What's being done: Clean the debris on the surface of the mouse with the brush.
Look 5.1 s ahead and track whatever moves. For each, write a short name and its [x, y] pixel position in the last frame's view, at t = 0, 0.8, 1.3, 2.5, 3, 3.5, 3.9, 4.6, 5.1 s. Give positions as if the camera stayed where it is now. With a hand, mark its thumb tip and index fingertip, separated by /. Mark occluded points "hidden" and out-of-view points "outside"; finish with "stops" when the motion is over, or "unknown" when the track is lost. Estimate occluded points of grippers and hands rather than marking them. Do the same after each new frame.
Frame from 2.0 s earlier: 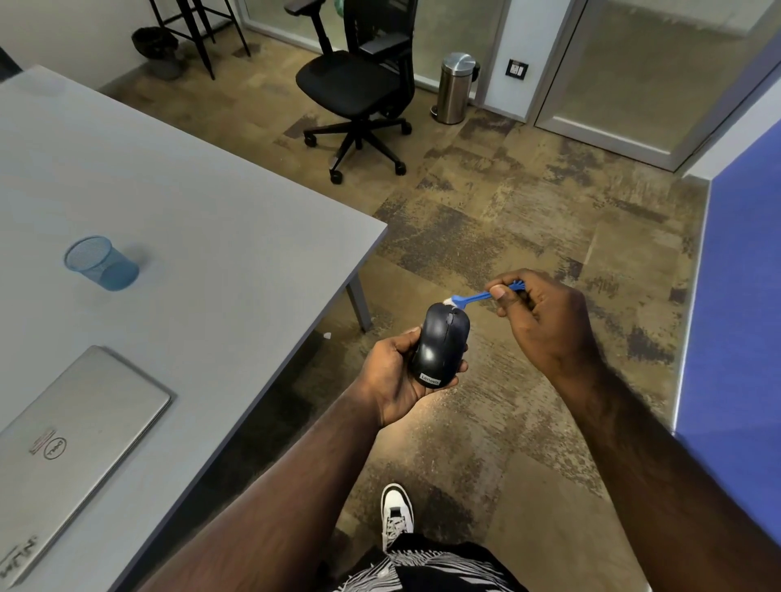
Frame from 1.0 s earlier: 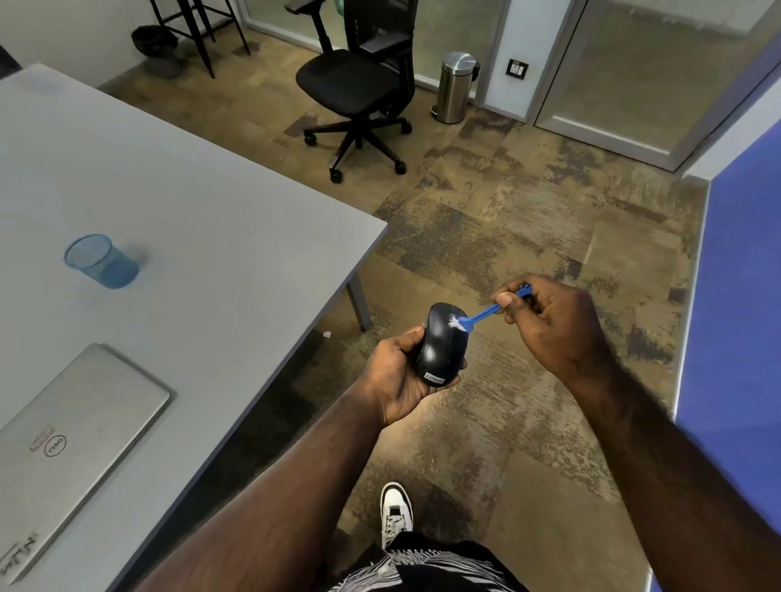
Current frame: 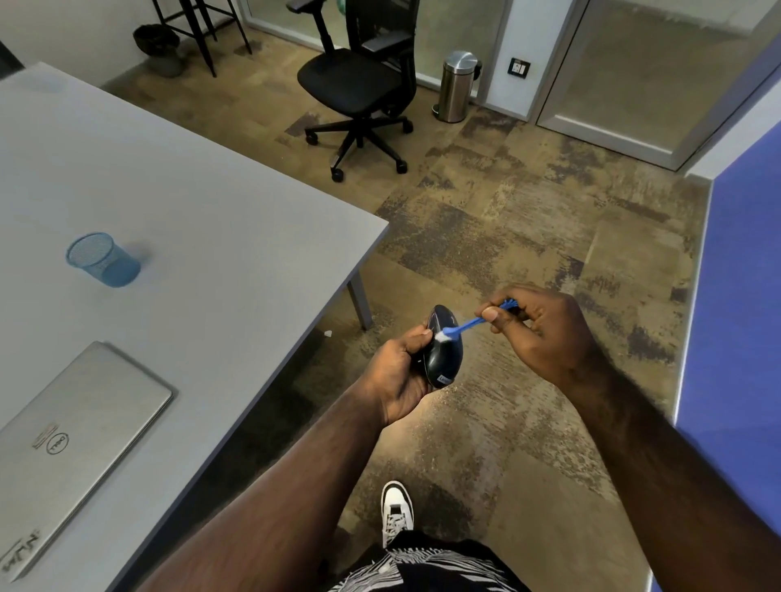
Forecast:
black computer mouse: [443, 348] [433, 331] [422, 324] [427, 327] [436, 333] [441, 333] [438, 336] [431, 332] [432, 328]
small blue brush: [473, 322] [472, 340] [487, 328] [487, 320] [489, 303] [479, 307] [485, 293] [467, 325] [478, 316]
left hand: [432, 338]/[453, 324] [417, 322]/[439, 317] [401, 321]/[433, 317] [404, 323]/[443, 321] [415, 324]/[448, 325] [420, 323]/[453, 322] [416, 326]/[444, 323] [411, 324]/[442, 321] [412, 320]/[443, 319]
right hand: [487, 305]/[479, 308] [490, 334]/[481, 331] [506, 327]/[498, 319] [506, 313]/[497, 310] [510, 294]/[503, 291] [500, 296]/[493, 292] [505, 284]/[496, 278] [484, 313]/[477, 314] [499, 307]/[493, 303]

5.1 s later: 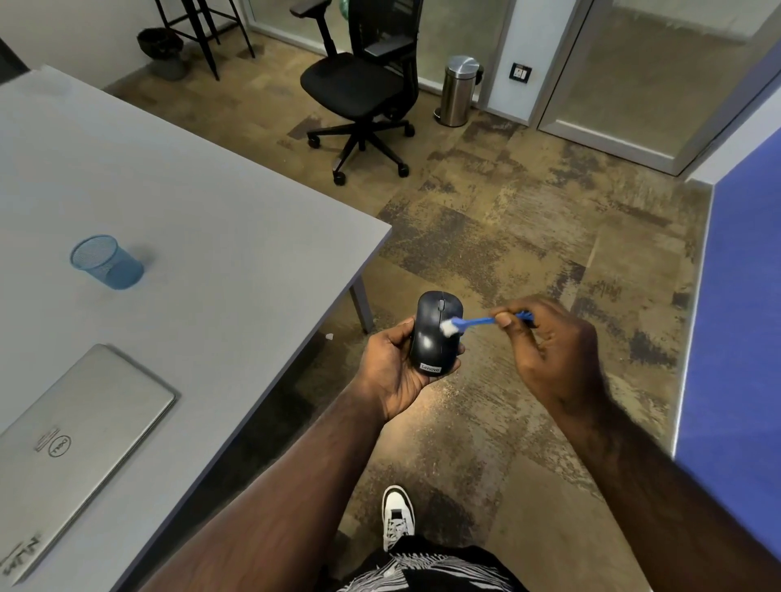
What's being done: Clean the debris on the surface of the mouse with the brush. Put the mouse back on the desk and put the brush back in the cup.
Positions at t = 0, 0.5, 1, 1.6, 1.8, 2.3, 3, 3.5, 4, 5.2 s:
black computer mouse: [436, 333] [432, 333] [432, 338] [423, 340] [384, 336] [240, 335] [182, 318] [191, 331] stops
small blue brush: [483, 321] [470, 336] [482, 315] [490, 287] [483, 271] [333, 341] [205, 295] [210, 312] [212, 315] [73, 241]
left hand: [416, 325]/[447, 324] [411, 327]/[442, 325] [409, 330]/[445, 328] [398, 333]/[433, 329] [362, 327]/[392, 326] [217, 331]/[232, 332] [164, 317]/[178, 321] [177, 329]/[180, 335] [180, 329]/[176, 333] [65, 414]/[60, 417]
right hand: [504, 312]/[498, 309] [487, 325]/[482, 324] [505, 304]/[496, 298] [507, 279]/[503, 274] [503, 256]/[492, 257] [275, 299]/[268, 302] [177, 309]/[191, 303] [191, 324]/[203, 318] [195, 324]/[204, 321] [68, 233]/[70, 229]

